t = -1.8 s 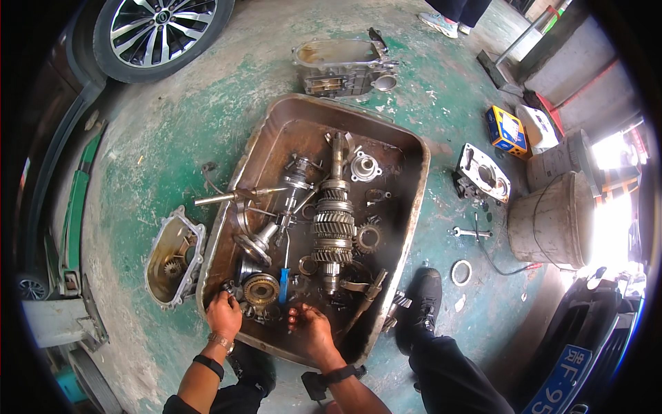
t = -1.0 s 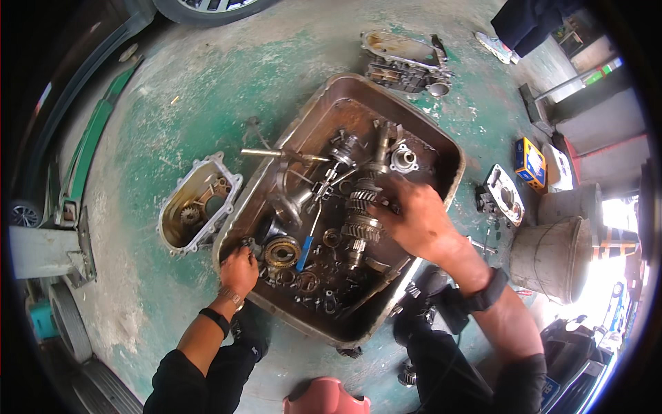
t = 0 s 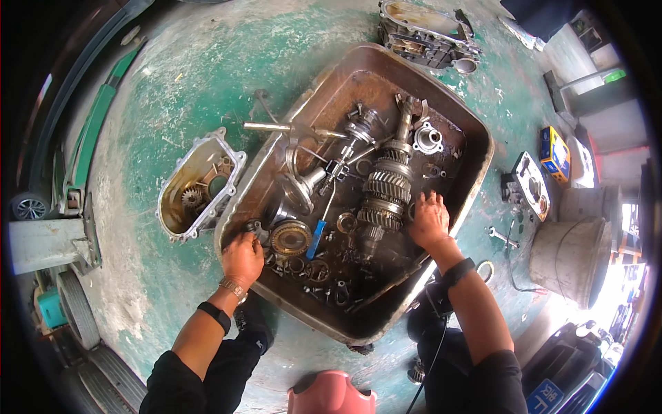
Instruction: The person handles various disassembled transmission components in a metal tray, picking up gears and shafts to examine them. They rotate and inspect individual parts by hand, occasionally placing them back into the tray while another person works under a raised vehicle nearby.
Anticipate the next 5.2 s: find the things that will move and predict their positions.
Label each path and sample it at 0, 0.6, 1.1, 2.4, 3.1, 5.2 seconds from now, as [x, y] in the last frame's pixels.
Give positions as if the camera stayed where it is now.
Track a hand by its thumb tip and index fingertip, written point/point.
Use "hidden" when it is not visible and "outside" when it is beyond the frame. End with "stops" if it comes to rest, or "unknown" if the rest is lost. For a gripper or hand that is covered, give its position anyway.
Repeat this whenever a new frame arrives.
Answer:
steel helical gear: [416, 212] [416, 208] [440, 177] [350, 287] [364, 269] [367, 262]
right hand: [411, 228]/[417, 199] [410, 231]/[419, 196] [431, 191]/[435, 170] [368, 296]/[361, 278] [381, 276]/[373, 267] [388, 263]/[368, 252]

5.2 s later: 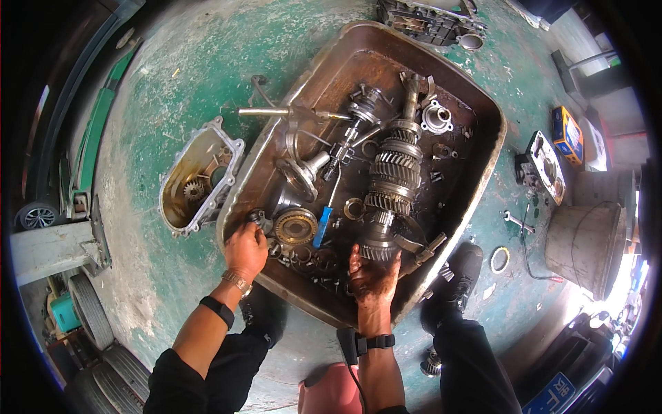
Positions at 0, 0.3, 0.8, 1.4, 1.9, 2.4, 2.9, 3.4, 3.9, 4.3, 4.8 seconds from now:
steel helical gear: [378, 249] [376, 252] [368, 276] [366, 279] [365, 274] [362, 254] [364, 244] [366, 226] [370, 223] stops
small ribbed worm gear sleeve: [380, 232] [380, 232] [380, 232] [377, 229] [344, 254] [234, 347] [116, 333] [106, 322] [105, 314] [105, 309] [108, 307]
left hand: [260, 231]/[256, 230] [260, 231]/[256, 229] [269, 235]/[267, 234] [379, 234]/[374, 229] [345, 253]/[335, 251] [212, 362]/[219, 289] [104, 356]/[114, 300] [95, 338]/[106, 291] [91, 325]/[106, 281] [91, 315]/[108, 274] [89, 313]/[107, 272]
right hand: [399, 250]/[378, 239] [396, 254]/[375, 244] [389, 283]/[371, 268] [385, 285]/[369, 268] [380, 280]/[364, 266] [373, 259]/[362, 251] [374, 246]/[369, 240] [374, 235]/[374, 228] [370, 229]/[378, 225] [368, 228]/[376, 224] [375, 224]/[369, 224]

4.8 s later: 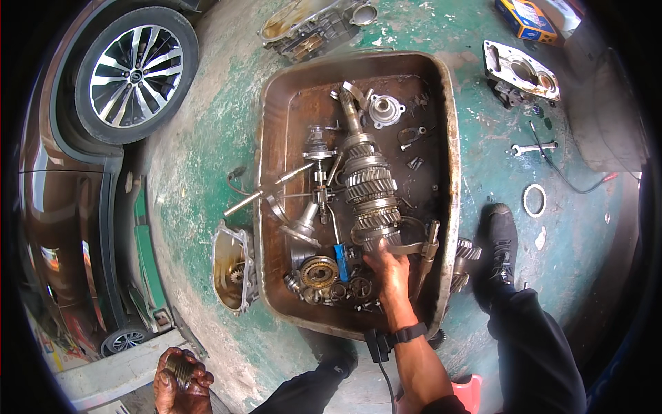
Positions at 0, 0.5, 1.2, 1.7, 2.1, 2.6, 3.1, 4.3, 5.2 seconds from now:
small ribbed worm gear sleeve: [179, 369] [181, 369] [183, 367] [184, 366] [185, 366] [185, 366] [185, 367] [209, 373] hidden
left hand: [166, 374]/[176, 352] [165, 372]/[176, 350] [166, 371]/[177, 349] [165, 369]/[177, 347] [167, 369]/[177, 345] [169, 368]/[177, 344] [171, 368]/[179, 344] [188, 376]/[199, 351] [224, 341]/[234, 328]
right hand: [381, 240]/[382, 239] [374, 237]/[383, 233] [368, 239]/[390, 227] [366, 237]/[388, 225] [362, 239]/[389, 225] [367, 238]/[386, 226] [354, 252]/[399, 230] [375, 249]/[386, 239] [250, 388]/[242, 347]

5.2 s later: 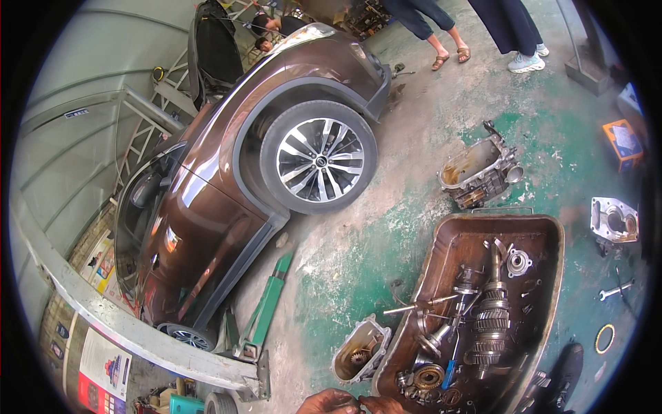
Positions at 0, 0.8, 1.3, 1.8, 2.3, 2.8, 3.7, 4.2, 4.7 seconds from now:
small ribbed worm gear sleeve: hidden [461, 401] [477, 384] [479, 377] [480, 371] stops
left hand: [351, 390]/[358, 386] outside/[342, 390] [329, 413]/[325, 387] [323, 413]/[322, 387] [311, 412]/[309, 383] [322, 413]/[320, 387] [325, 413]/[325, 388] [326, 413]/[326, 389] [331, 412]/[330, 388]
right hand: outside/[368, 396] [456, 405]/[460, 400] [471, 386]/[477, 383] [472, 380]/[482, 373] [474, 374]/[482, 367] [477, 371]/[482, 369] [484, 374]/[476, 373] stops

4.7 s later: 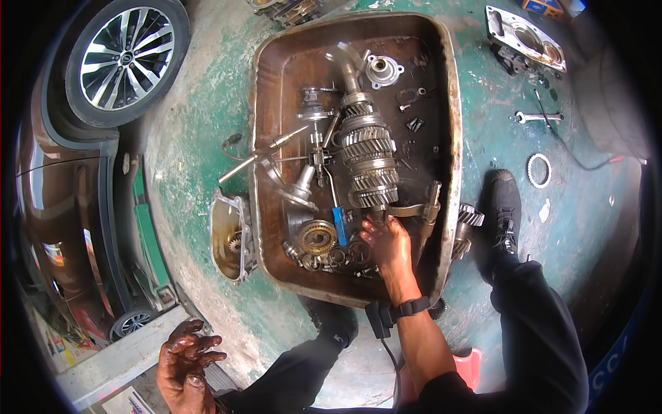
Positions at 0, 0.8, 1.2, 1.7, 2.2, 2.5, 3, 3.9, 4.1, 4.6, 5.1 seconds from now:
left hand: [194, 374]/[185, 332] [196, 376]/[186, 335] [200, 373]/[190, 334] [193, 371]/[189, 338] [188, 351]/[192, 338] [193, 356]/[192, 339] [204, 381]/[193, 337] [201, 371]/[191, 335] stops
right hand: [395, 215]/[380, 213] [389, 218]/[387, 218] [396, 216]/[381, 218] [399, 215]/[386, 216] [400, 211]/[385, 211] [402, 208]/[389, 201] [401, 202]/[391, 193] [381, 199]/[381, 198] [378, 201]/[380, 196] [394, 220]/[396, 216] [370, 219]/[395, 201]

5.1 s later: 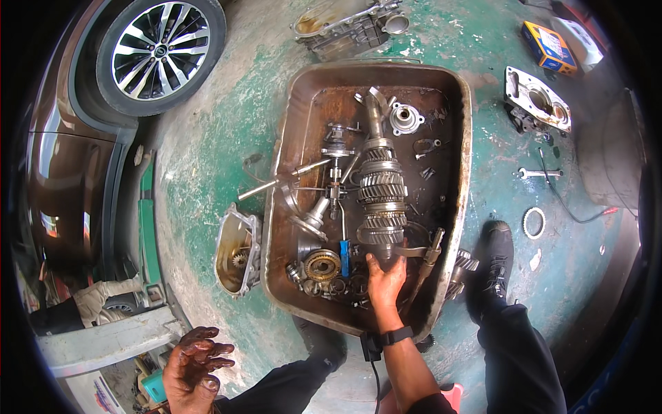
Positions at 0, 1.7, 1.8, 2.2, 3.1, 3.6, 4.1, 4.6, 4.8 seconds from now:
left hand: [212, 374]/[202, 335] [226, 373]/[228, 317] [227, 374]/[229, 317] [253, 398]/[251, 329] [175, 387]/[178, 335] [204, 379]/[205, 332] [219, 380]/[204, 341] [184, 367]/[179, 345] [190, 378]/[177, 351]
right hand: [373, 254]/[399, 240] [372, 233]/[367, 230] [372, 231]/[367, 229] [384, 234]/[372, 232] [401, 238]/[384, 233] [401, 236]/[379, 231] [415, 241]/[402, 236] [397, 245]/[396, 239] [385, 240]/[392, 237]

